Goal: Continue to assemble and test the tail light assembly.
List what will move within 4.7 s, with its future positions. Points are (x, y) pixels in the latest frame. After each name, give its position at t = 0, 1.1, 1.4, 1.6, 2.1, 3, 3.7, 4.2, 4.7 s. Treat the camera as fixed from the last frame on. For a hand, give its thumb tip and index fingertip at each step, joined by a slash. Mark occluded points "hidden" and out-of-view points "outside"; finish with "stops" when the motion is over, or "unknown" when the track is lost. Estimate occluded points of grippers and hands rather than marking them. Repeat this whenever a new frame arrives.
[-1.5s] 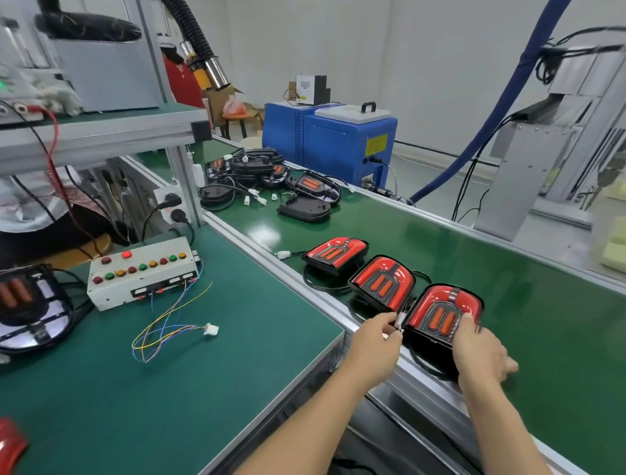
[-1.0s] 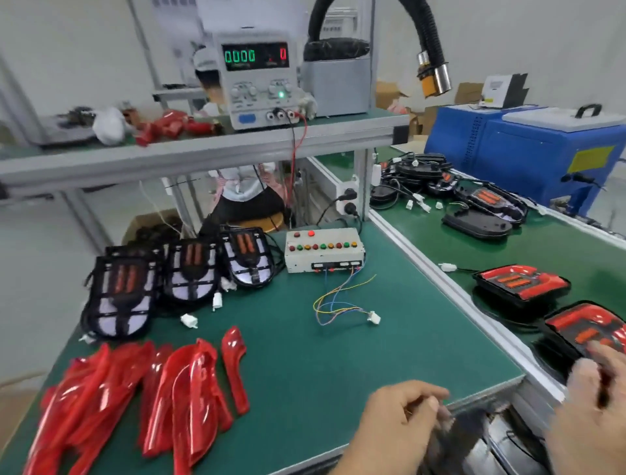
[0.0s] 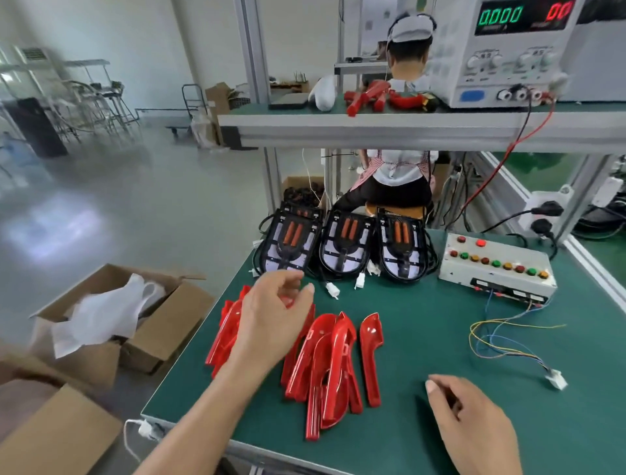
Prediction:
black tail light housing with cable: (291, 240) (277, 204) (284, 182) (325, 160) (483, 343) (475, 405) (465, 383) (475, 390) (475, 390)
curved red lens strip: (371, 356) (371, 356) (371, 356) (371, 356) (371, 356) (371, 356) (372, 366) (416, 309) (476, 299)
left hand: (309, 285)/(304, 271) (303, 225)/(253, 184) (308, 206)/(262, 154) (338, 209)/(309, 111) (405, 381)/(515, 264) (388, 322)/(366, 307) (387, 321)/(374, 315) (421, 260)/(411, 264) (449, 264)/(441, 256)
right hand: (428, 383)/(423, 385) (425, 388)/(424, 387) (434, 387)/(430, 379) (441, 329)/(442, 315) (603, 322)/(463, 330) (504, 398)/(480, 410) (502, 372)/(514, 416) (547, 370)/(535, 383) (521, 345)/(519, 363)

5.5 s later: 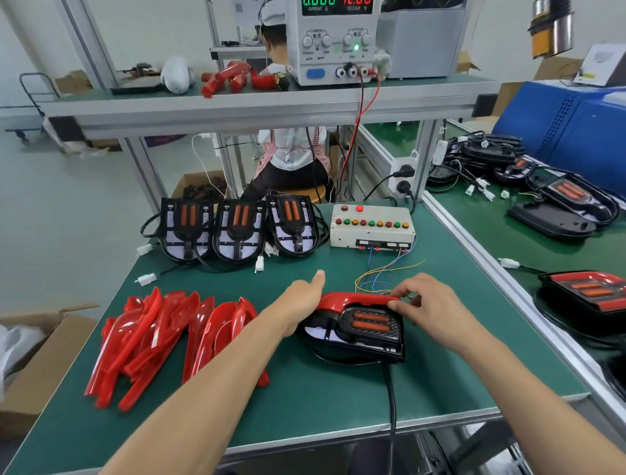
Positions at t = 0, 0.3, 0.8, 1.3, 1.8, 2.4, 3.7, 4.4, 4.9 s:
black tail light housing with cable: (354, 329) (361, 339) (369, 350) (366, 353) (363, 351) stops
curved red lens strip: (352, 300) (357, 309) (361, 319) (357, 322) (356, 322) (349, 321) stops
left hand: (320, 269)/(313, 293) (331, 288)/(319, 311) (322, 309)/(323, 329) (322, 321)/(331, 326) (329, 323)/(333, 321) (322, 323)/(334, 325) (321, 317)/(330, 322) (326, 317)/(335, 320) (327, 322)/(332, 324)
right hand: (387, 305)/(391, 304) (391, 314)/(391, 310) (401, 324)/(398, 313) (403, 329)/(399, 309) (403, 327)/(401, 312) (400, 325)/(398, 311) (398, 324)/(394, 318) stops

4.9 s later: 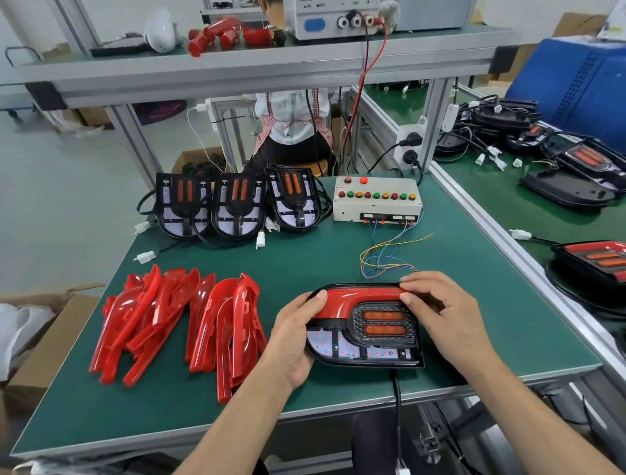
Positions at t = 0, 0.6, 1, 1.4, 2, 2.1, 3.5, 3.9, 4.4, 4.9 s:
left hand: (330, 297)/(336, 299) (331, 297)/(338, 297) (330, 296)/(339, 296) (330, 298)/(338, 297) (323, 293)/(332, 294) (316, 286)/(332, 291) (325, 291)/(335, 288) (329, 299)/(336, 287) (325, 294)/(331, 279) (322, 305)/(327, 291)
right hand: (403, 297)/(399, 290) (402, 299)/(401, 292) (402, 290)/(395, 275) (398, 285)/(386, 280) (390, 277)/(388, 263) (391, 280)/(392, 266) (390, 293)/(382, 286) (392, 286)/(400, 274) (396, 285)/(384, 271) (396, 285)/(386, 270)

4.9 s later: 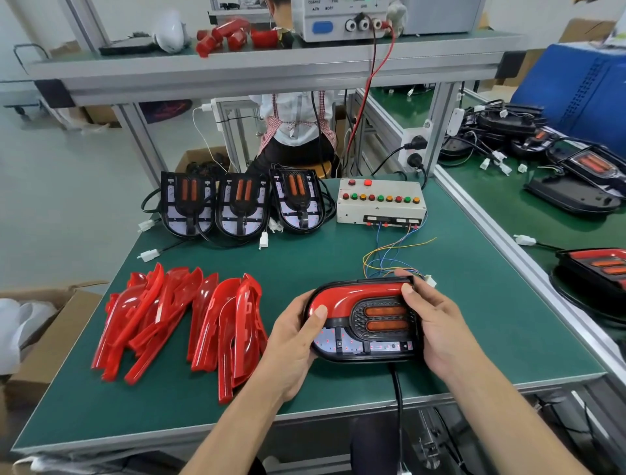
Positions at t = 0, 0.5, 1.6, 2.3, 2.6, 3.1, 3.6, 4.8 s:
black tail light housing with cable: (365, 320) (364, 321) (367, 327) (368, 326) (367, 326) (366, 325) (357, 331) (351, 310)
curved red lens strip: (353, 293) (353, 293) (340, 297) (349, 290) (349, 290) (348, 290) (372, 307) (373, 304)
left hand: (325, 307)/(330, 293) (325, 309)/(326, 294) (331, 300)/(335, 286) (332, 300)/(335, 288) (331, 299)/(334, 288) (330, 297)/(335, 286) (326, 270)/(334, 269) (362, 280)/(340, 263)
right hand: (399, 288)/(390, 274) (399, 287)/(389, 274) (328, 282)/(340, 290) (339, 303)/(351, 300) (339, 302)/(350, 298) (340, 301)/(353, 295) (334, 284)/(339, 298) (346, 250)/(337, 270)

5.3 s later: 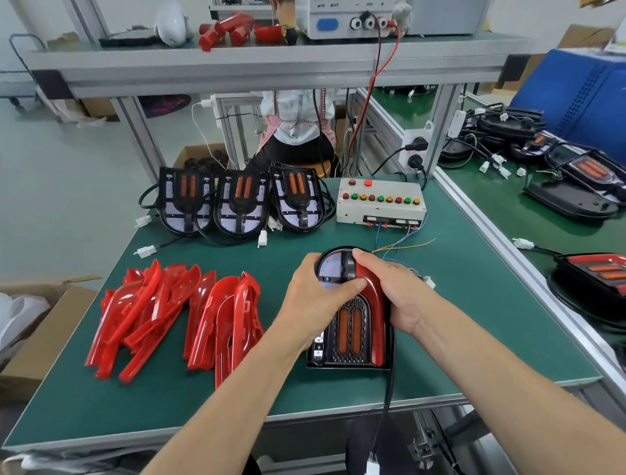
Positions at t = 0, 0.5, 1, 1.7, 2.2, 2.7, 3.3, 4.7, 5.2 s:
black tail light housing with cable: (351, 309) (352, 308) (351, 306) (344, 309) (337, 304) (343, 313) (341, 316) (344, 316) (336, 324)
curved red lens strip: (374, 304) (374, 301) (374, 301) (365, 297) (358, 282) (360, 287) (349, 288) (354, 291) (340, 285)
curved red lens strip: (159, 307) (159, 307) (159, 307) (159, 307) (159, 307) (159, 307) (144, 292) (223, 248) (315, 279)
left hand: (364, 283)/(342, 263) (366, 282)/(343, 261) (369, 276)/(346, 259) (348, 270)/(332, 269) (333, 272)/(321, 275) (327, 275)/(318, 283) (159, 291)/(159, 296) (213, 234)/(221, 242) (308, 273)/(316, 285)
right hand: (348, 255)/(338, 271) (353, 243)/(335, 268) (354, 242)/(337, 261) (360, 262)/(344, 278) (370, 314)/(356, 306) (380, 322)/(367, 310) (377, 314)/(363, 305) (384, 302)/(380, 296) (320, 320)/(332, 319)

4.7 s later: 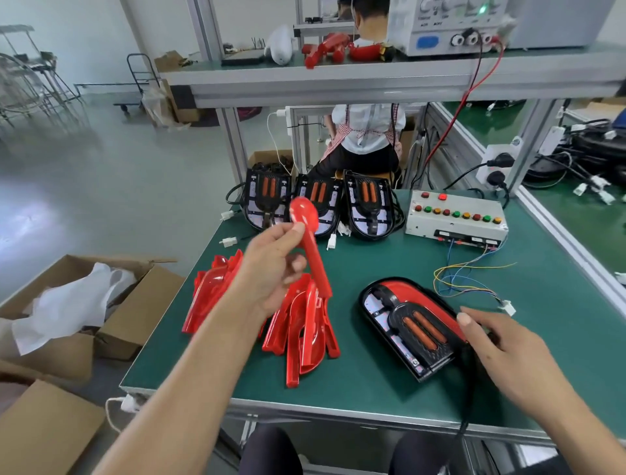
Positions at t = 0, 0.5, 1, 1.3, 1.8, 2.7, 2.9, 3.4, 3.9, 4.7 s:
black tail light housing with cable: (415, 326) (415, 330) (407, 309) (409, 307) (412, 310) (426, 322) (423, 319) (418, 300) (414, 304) (415, 310)
curved red lens strip: (426, 304) (419, 294) (415, 293) (415, 292) (417, 293) (435, 298) (435, 299) (428, 275) (426, 279) (428, 286)
curved red lens strip: (311, 245) (397, 285) (386, 302) (386, 299) (387, 299) (402, 320) (399, 323) (394, 310) (393, 314) (389, 319)
left hand: (302, 231)/(309, 239) (386, 278)/(394, 291) (369, 291)/(359, 302) (368, 288)/(376, 305) (372, 286)/(381, 306) (397, 291)/(394, 299) (390, 297)/(390, 302) (373, 281)/(387, 288) (376, 288)/(380, 290) (375, 283)/(378, 284)
right hand: (463, 318)/(455, 312) (400, 324)/(411, 326) (396, 330)/(413, 335) (394, 324)/(410, 329) (401, 328)/(416, 331) (418, 359)/(435, 366) (416, 370)/(439, 378) (441, 340)/(436, 350) (437, 346)/(419, 340) (419, 355)/(404, 355)

